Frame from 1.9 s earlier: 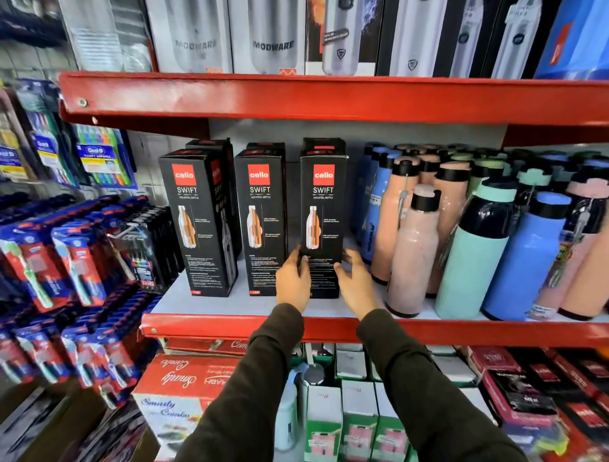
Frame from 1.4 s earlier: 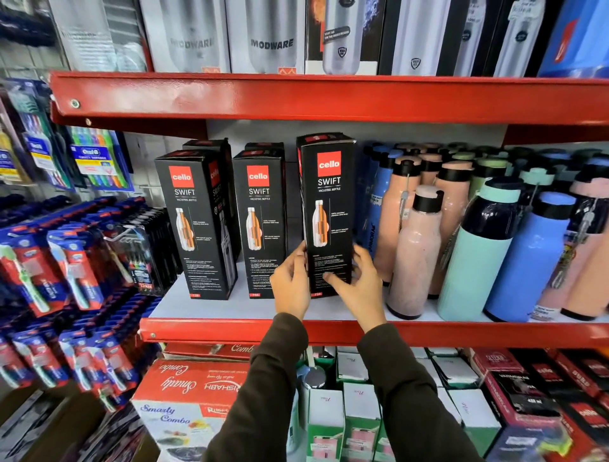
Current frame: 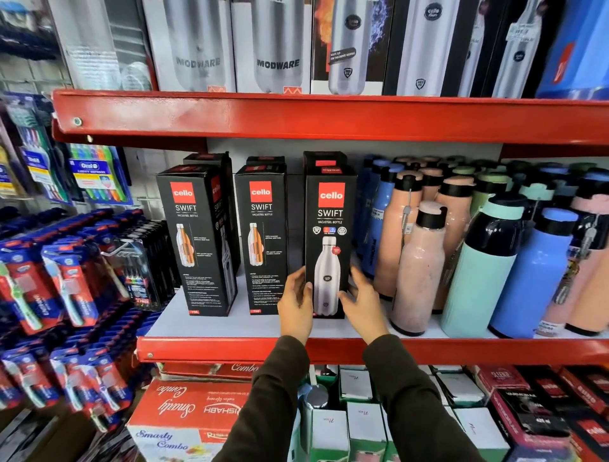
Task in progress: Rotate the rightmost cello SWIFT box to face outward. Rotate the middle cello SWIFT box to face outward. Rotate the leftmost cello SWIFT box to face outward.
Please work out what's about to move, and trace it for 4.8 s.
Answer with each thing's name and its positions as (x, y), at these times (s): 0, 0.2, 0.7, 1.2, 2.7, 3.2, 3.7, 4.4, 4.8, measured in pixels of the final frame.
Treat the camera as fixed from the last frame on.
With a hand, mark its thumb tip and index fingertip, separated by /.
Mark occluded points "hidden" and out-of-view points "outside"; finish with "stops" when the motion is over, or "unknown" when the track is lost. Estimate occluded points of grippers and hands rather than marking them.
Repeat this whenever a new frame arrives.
black cello SWIFT box: (198, 242) (198, 242) (198, 242) (198, 242) (198, 242) (198, 242) (198, 242) (206, 239) (210, 230)
left hand: (309, 286)/(308, 269) (308, 284)/(306, 270) (297, 273)/(293, 255) (252, 275)/(244, 262) (240, 281)/(240, 271) (247, 282)/(245, 270) (238, 273)/(233, 255) (173, 268)/(191, 259) (136, 265)/(174, 266)
right hand: (343, 295)/(348, 260) (343, 295)/(349, 263) (347, 274)/(352, 263) (280, 288)/(293, 265) (273, 289)/(287, 252) (279, 285)/(289, 255) (274, 270)/(280, 247) (213, 293)/(221, 267) (174, 290)/(219, 260)

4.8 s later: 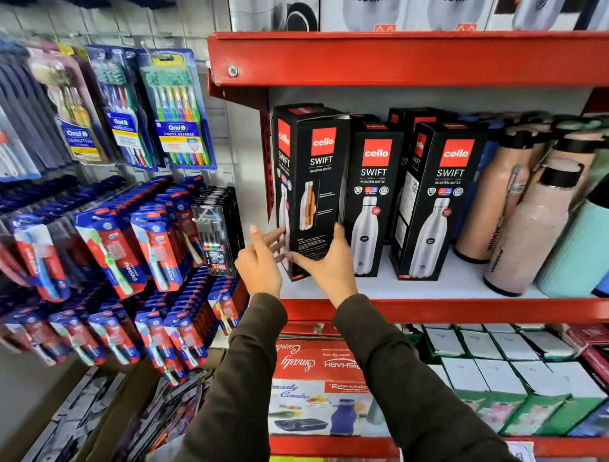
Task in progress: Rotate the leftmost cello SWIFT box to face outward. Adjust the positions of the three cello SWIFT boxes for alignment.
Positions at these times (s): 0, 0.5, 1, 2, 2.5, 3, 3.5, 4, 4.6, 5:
black cello SWIFT box: (369, 202) (369, 202) (369, 202) (369, 202) (369, 202) (369, 202) (366, 203) (368, 210) (371, 218) (362, 218)
black cello SWIFT box: (311, 193) (299, 200) (291, 202) (295, 207) (293, 217) stops
left hand: (253, 229)/(282, 230) (266, 229)/(269, 220) (273, 237)/(276, 223) (277, 241)/(278, 231) (274, 261)/(271, 247) (330, 249)/(325, 220) (347, 232)/(341, 227) (346, 243)/(345, 238) (349, 258)/(342, 251) (397, 254)/(394, 232)
right hand: (288, 254)/(322, 224) (290, 258)/(317, 217) (309, 252)/(318, 220) (312, 244)/(317, 225) (312, 263)/(317, 242) (374, 244)/(385, 226) (383, 240)/(385, 229) (386, 246)/(386, 237) (393, 262)/(393, 248) (445, 246)/(454, 230)

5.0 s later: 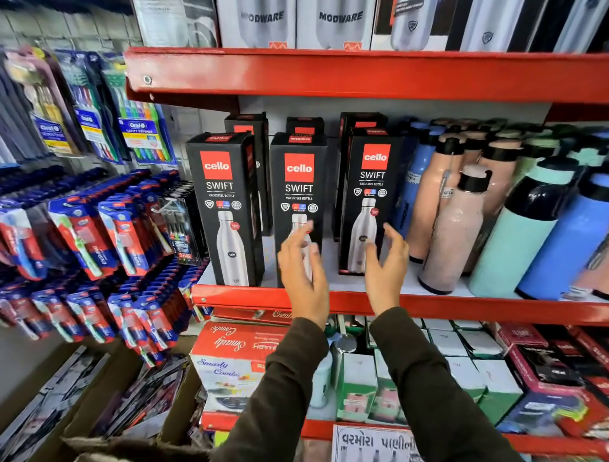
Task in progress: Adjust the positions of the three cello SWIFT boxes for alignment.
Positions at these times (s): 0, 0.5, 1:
left hand: (310, 244)/(309, 224) (349, 238)/(342, 229) (351, 241)/(346, 236)
right hand: (371, 240)/(383, 226) (383, 247)/(386, 236) (391, 248)/(389, 237)

